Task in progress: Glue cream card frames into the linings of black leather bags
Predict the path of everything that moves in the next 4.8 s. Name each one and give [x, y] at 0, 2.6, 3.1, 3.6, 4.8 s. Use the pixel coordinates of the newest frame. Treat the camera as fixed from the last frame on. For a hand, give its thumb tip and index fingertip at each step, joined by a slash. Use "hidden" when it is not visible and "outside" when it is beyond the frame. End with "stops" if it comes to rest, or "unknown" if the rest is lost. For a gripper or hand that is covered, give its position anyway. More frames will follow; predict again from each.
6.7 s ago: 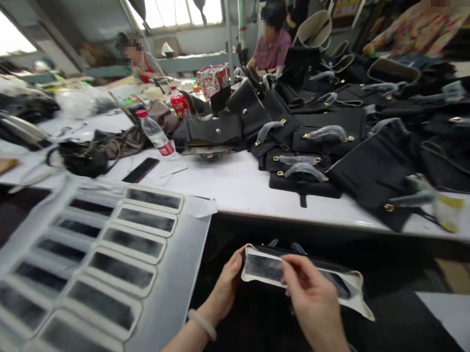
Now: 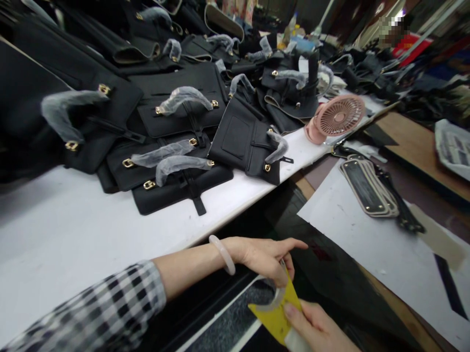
black leather bag with cream card frame: [224, 323] [230, 341] [229, 334] [233, 326] [241, 333]
yellow scraper with taped handle: [283, 317] hidden [288, 268] [282, 253] [284, 263]
left hand: [281, 290]/[307, 248] [271, 266]/[268, 280] [268, 267]/[263, 263] [265, 266]/[251, 227] [275, 269]/[269, 269]

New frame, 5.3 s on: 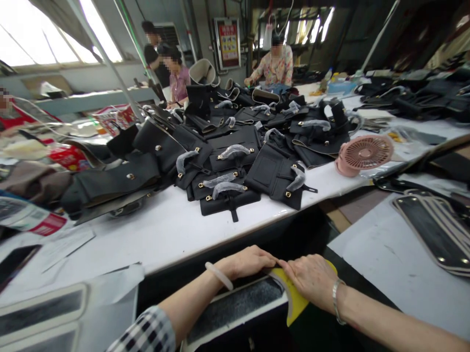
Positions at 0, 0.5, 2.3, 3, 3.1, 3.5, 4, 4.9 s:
black leather bag with cream card frame: [239, 313] [237, 312] [233, 301] [208, 312] [195, 321] [201, 317] stops
yellow scraper with taped handle: [300, 291] [298, 264] [222, 288] [198, 280] [196, 282] [190, 283] [184, 288] [192, 286]
left hand: [274, 264]/[281, 271] [273, 270]/[281, 266] [215, 279]/[219, 288] [182, 301]/[193, 292] [169, 316]/[188, 295] [175, 316]/[183, 297] [174, 320]/[165, 305] [175, 319]/[178, 300]
right hand: [281, 261]/[293, 279] [299, 247]/[286, 262] [211, 281]/[226, 277] [185, 288]/[197, 280] [182, 290]/[195, 281] [177, 296]/[189, 285] [170, 303]/[182, 289] [178, 302]/[188, 288]

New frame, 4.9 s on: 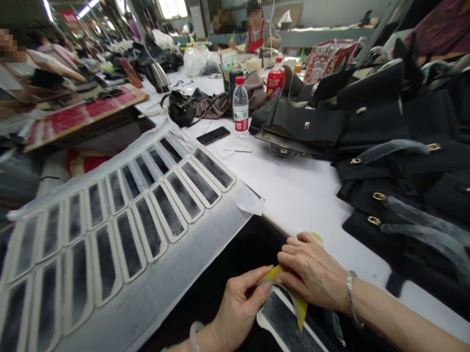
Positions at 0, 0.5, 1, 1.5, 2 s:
black leather bag with cream card frame: [294, 328] [298, 343] [302, 348] [301, 341] [297, 333]
yellow scraper with taped handle: [295, 282] [302, 304] [305, 315] [290, 275] [295, 276]
left hand: [270, 285]/[276, 270] [270, 283]/[282, 277] [271, 290]/[285, 281] stops
right hand: [276, 272]/[289, 275] [279, 289]/[295, 296] [286, 299]/[293, 303] [289, 285]/[280, 257] [278, 282]/[275, 272]

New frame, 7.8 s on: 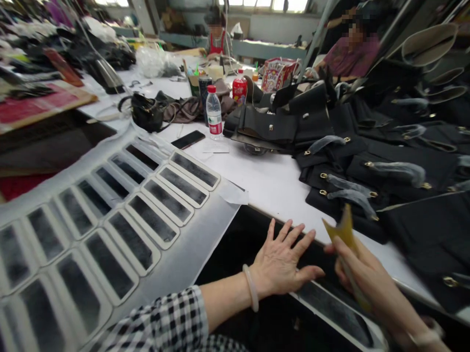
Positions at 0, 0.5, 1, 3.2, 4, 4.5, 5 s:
black leather bag with cream card frame: [330, 311] [322, 307] [312, 302] [312, 297] [300, 296] [309, 301] [312, 300]
yellow scraper with taped handle: [349, 252] [299, 203] stops
left hand: [325, 272]/[315, 231] [261, 255]/[269, 243] [260, 263]/[265, 245] [263, 261]/[268, 245] [264, 261]/[270, 243] [259, 252]/[269, 244] [268, 251]/[275, 245]
right hand: [332, 238]/[326, 244] [332, 233]/[328, 231] [410, 329]/[378, 311] [325, 273]/[322, 259] [270, 255]/[264, 252] [281, 248]/[275, 243] [393, 319]/[365, 306]

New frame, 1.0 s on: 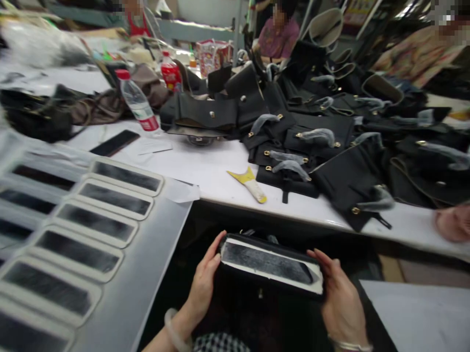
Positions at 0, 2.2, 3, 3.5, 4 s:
black leather bag with cream card frame: [270, 269] [267, 265] [257, 270] [263, 271] [270, 267]
left hand: [220, 253]/[224, 234] [222, 250]/[227, 233] [222, 250]/[227, 231] [216, 243]/[227, 232] [226, 239]/[235, 230]
right hand: [338, 259]/[320, 254] [274, 240]/[273, 229] [228, 242]/[224, 241] [234, 232]/[232, 229] [327, 257]/[312, 254]

